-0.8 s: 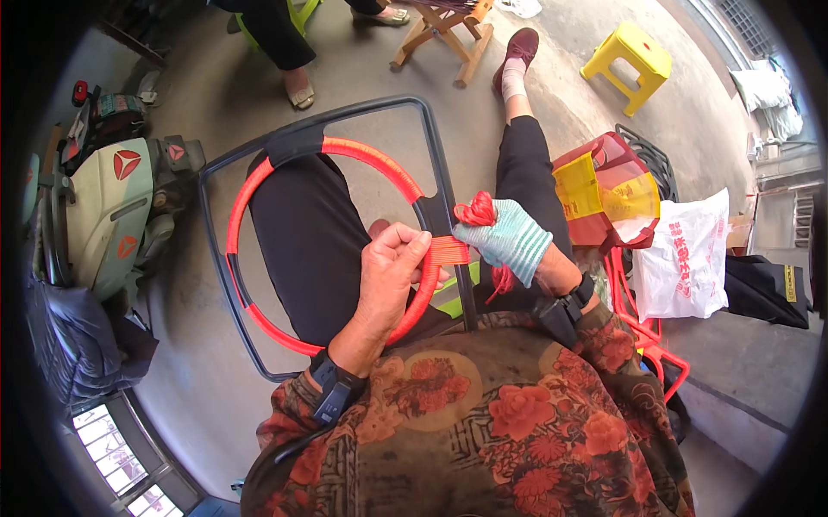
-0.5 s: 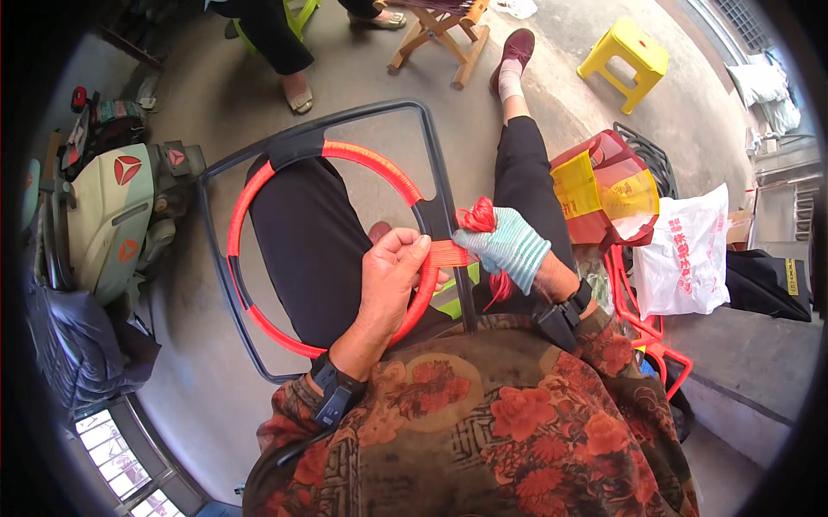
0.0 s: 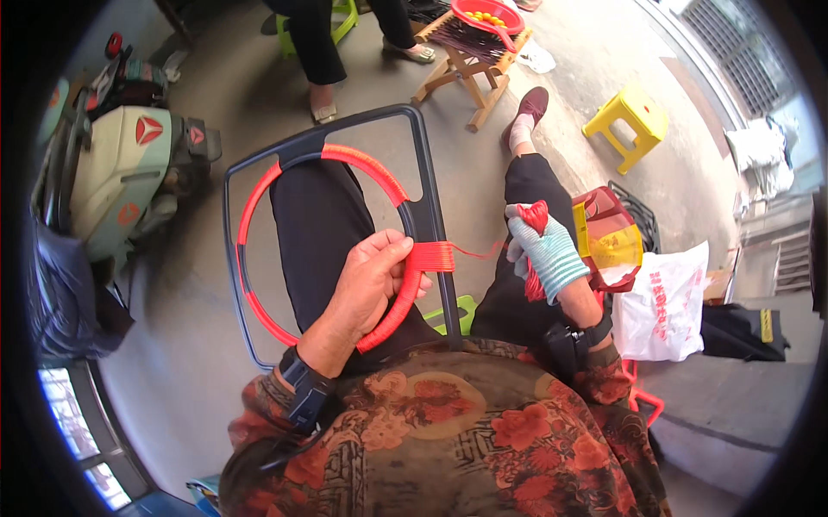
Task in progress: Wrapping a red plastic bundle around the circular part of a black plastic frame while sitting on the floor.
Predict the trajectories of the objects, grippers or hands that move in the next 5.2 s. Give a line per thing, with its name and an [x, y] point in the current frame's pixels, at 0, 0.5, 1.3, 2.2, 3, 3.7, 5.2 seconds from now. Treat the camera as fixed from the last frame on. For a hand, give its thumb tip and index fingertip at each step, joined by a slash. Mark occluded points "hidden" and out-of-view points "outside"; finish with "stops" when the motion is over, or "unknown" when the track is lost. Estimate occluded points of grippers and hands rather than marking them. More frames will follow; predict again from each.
bundle of red plastic cord: [534, 246] [470, 198] [389, 218] [498, 248] [489, 252] [568, 263] [499, 254]
left hand: [404, 237]/[406, 247] [389, 230]/[420, 237] [403, 246]/[414, 240] [422, 243]/[421, 245] [419, 240]/[420, 245] [418, 245]/[425, 250] [411, 240]/[420, 251]
right hand: [509, 223]/[508, 220] [489, 208]/[472, 175] [449, 257]/[438, 247] [497, 215]/[477, 214] [463, 254]/[461, 262] [559, 262]/[554, 246] [481, 228]/[462, 233]

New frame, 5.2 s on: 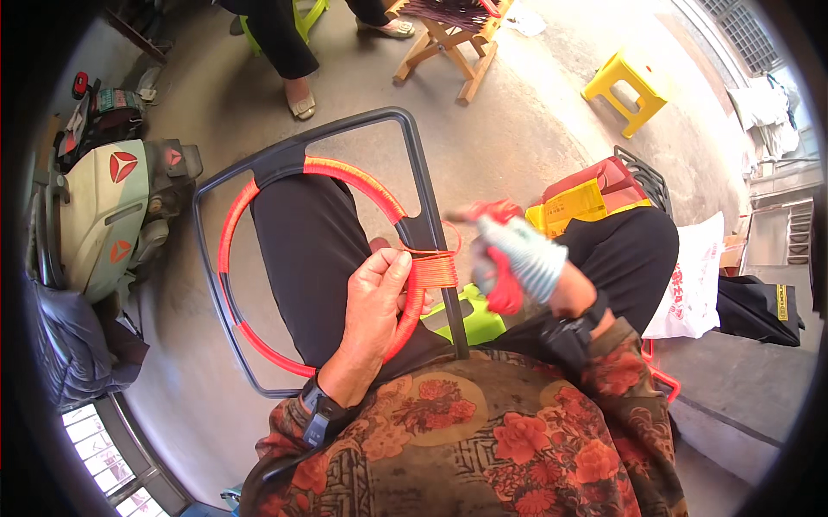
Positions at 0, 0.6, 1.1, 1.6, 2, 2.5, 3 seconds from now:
bundle of red plastic cord: [501, 256] [511, 247] [486, 181] [365, 220] [546, 198] [484, 258] [498, 256]
left hand: [400, 253]/[413, 262] [398, 256]/[401, 263] [378, 243]/[403, 240] [397, 251]/[402, 244] [396, 254]/[394, 233] [401, 256]/[399, 247] [411, 254]/[406, 255]
right hand: [478, 229]/[457, 234] [519, 196]/[516, 221] [493, 188]/[494, 164] [430, 243]/[423, 232] [606, 173]/[581, 161] [459, 248]/[456, 255] [478, 233]/[476, 260]

